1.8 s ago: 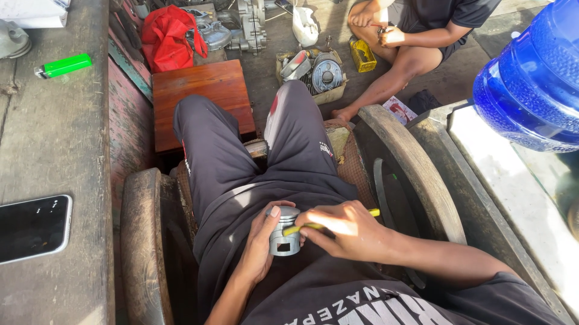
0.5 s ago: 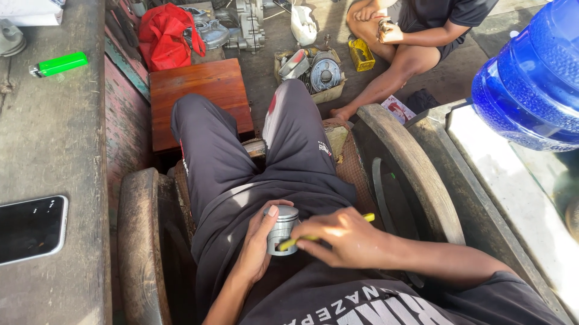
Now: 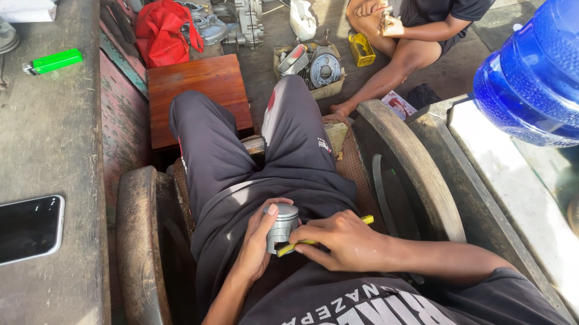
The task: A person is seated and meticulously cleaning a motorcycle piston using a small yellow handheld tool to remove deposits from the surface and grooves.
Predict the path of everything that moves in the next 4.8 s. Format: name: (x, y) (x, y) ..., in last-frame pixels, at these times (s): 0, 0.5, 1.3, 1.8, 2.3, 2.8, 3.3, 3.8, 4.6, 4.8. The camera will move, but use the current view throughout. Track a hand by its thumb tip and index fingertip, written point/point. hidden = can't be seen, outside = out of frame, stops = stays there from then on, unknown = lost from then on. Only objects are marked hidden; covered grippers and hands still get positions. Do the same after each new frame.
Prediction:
small yellow handheld tool: (322, 237) (323, 233) (324, 226) (325, 221) (324, 227) (322, 237) (321, 235) (323, 227) (325, 220) (323, 229)
right hand: (297, 246)/(294, 245) (298, 244)/(294, 240) (299, 237)/(297, 229) (299, 230)/(299, 223) (300, 237)/(297, 230) (298, 246)/(295, 244) (297, 245)/(293, 242) (298, 236)/(295, 229) (300, 226)/(299, 223) (299, 238)/(295, 231)

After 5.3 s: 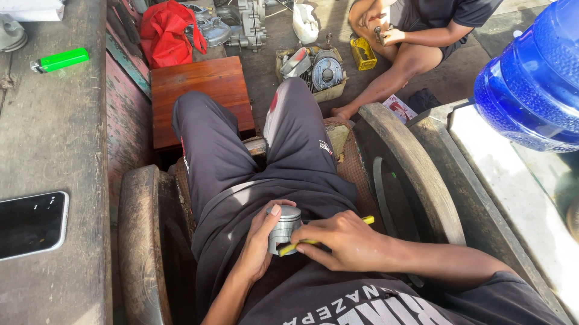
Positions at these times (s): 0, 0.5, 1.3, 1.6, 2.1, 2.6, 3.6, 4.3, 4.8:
small yellow handheld tool: (323, 237) (322, 238) (324, 232) (323, 235) (325, 229) (327, 221) (323, 233) (325, 227) (326, 224)
right hand: (299, 247)/(297, 244) (297, 247)/(294, 246) (299, 241)/(295, 237) (298, 245)/(296, 242) (300, 238)/(296, 232) (303, 227)/(302, 222) (298, 245)/(295, 241) (299, 236)/(298, 229) (300, 233)/(299, 226)

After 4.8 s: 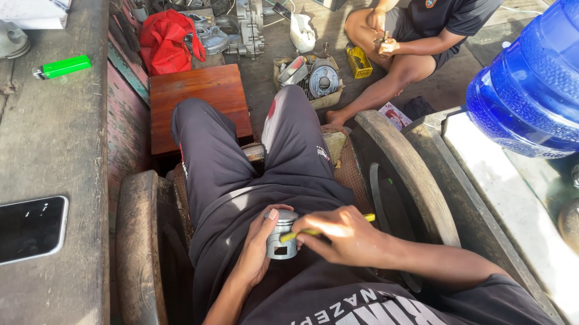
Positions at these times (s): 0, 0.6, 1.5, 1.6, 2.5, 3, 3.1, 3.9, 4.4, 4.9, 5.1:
small yellow handheld tool: (324, 228) (321, 241) (323, 229) (322, 237) (321, 239) (323, 235) (321, 245) (321, 243) (325, 230) (326, 228) (321, 243)
right hand: (298, 237)/(297, 230) (297, 250)/(294, 249) (298, 237)/(297, 232) (297, 247)/(293, 241) (297, 248)/(295, 246) (299, 244)/(296, 238) (296, 255)/(292, 253) (296, 253)/(291, 251) (299, 240)/(296, 233) (299, 237)/(298, 232) (297, 253)/(292, 251)

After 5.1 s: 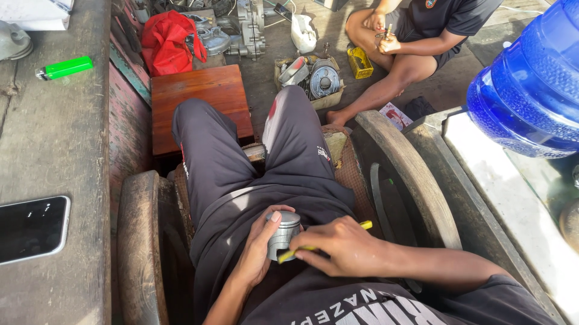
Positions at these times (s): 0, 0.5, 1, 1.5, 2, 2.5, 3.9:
small yellow handheld tool: (322, 243) (323, 241) (325, 233) (325, 231) (325, 234) (323, 237) (324, 240)
right hand: (297, 253)/(293, 251) (298, 251)/(293, 249) (300, 241)/(298, 236) (300, 238)/(299, 233) (301, 243)/(297, 235) (299, 247)/(295, 243) (298, 250)/(295, 245)

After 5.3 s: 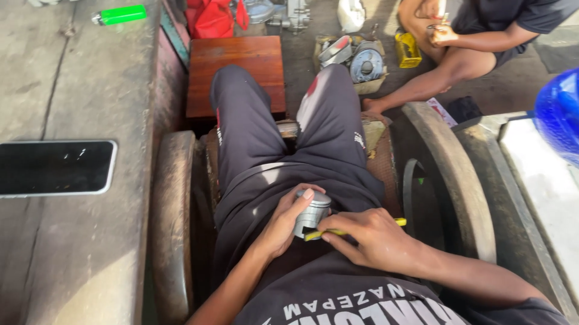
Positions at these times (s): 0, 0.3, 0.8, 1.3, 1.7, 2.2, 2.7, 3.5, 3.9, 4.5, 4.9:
small yellow handheld tool: (351, 229) (351, 226) (351, 229) (353, 225) (358, 220) (355, 226) (353, 228) (357, 221) (355, 226) (359, 215) (354, 226)
right hand: (325, 235)/(321, 230) (324, 234)/(320, 227) (325, 237)/(321, 227) (325, 233)/(321, 224) (331, 224)/(328, 215) (326, 234)/(322, 225) (326, 235)/(321, 227) (327, 228)/(324, 219) (326, 233)/(322, 226) (331, 218)/(331, 215) (326, 231)/(322, 223)

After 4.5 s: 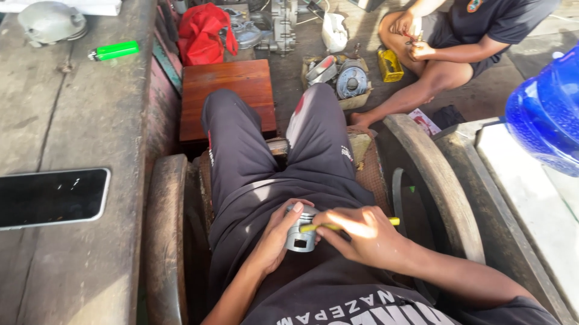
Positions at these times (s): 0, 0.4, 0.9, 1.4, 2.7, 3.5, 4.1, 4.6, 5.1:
small yellow handheld tool: (345, 225) (341, 236) (345, 227) (347, 223) (342, 234) (341, 235) (342, 232) (341, 237) (344, 229)
right hand: (319, 230)/(318, 227) (315, 243)/(311, 236) (318, 230)/(315, 227) (321, 225)/(318, 221) (315, 241)/(311, 236) (316, 243)/(312, 237) (317, 237)/(314, 232) (316, 243)/(311, 240) (318, 233)/(314, 228)

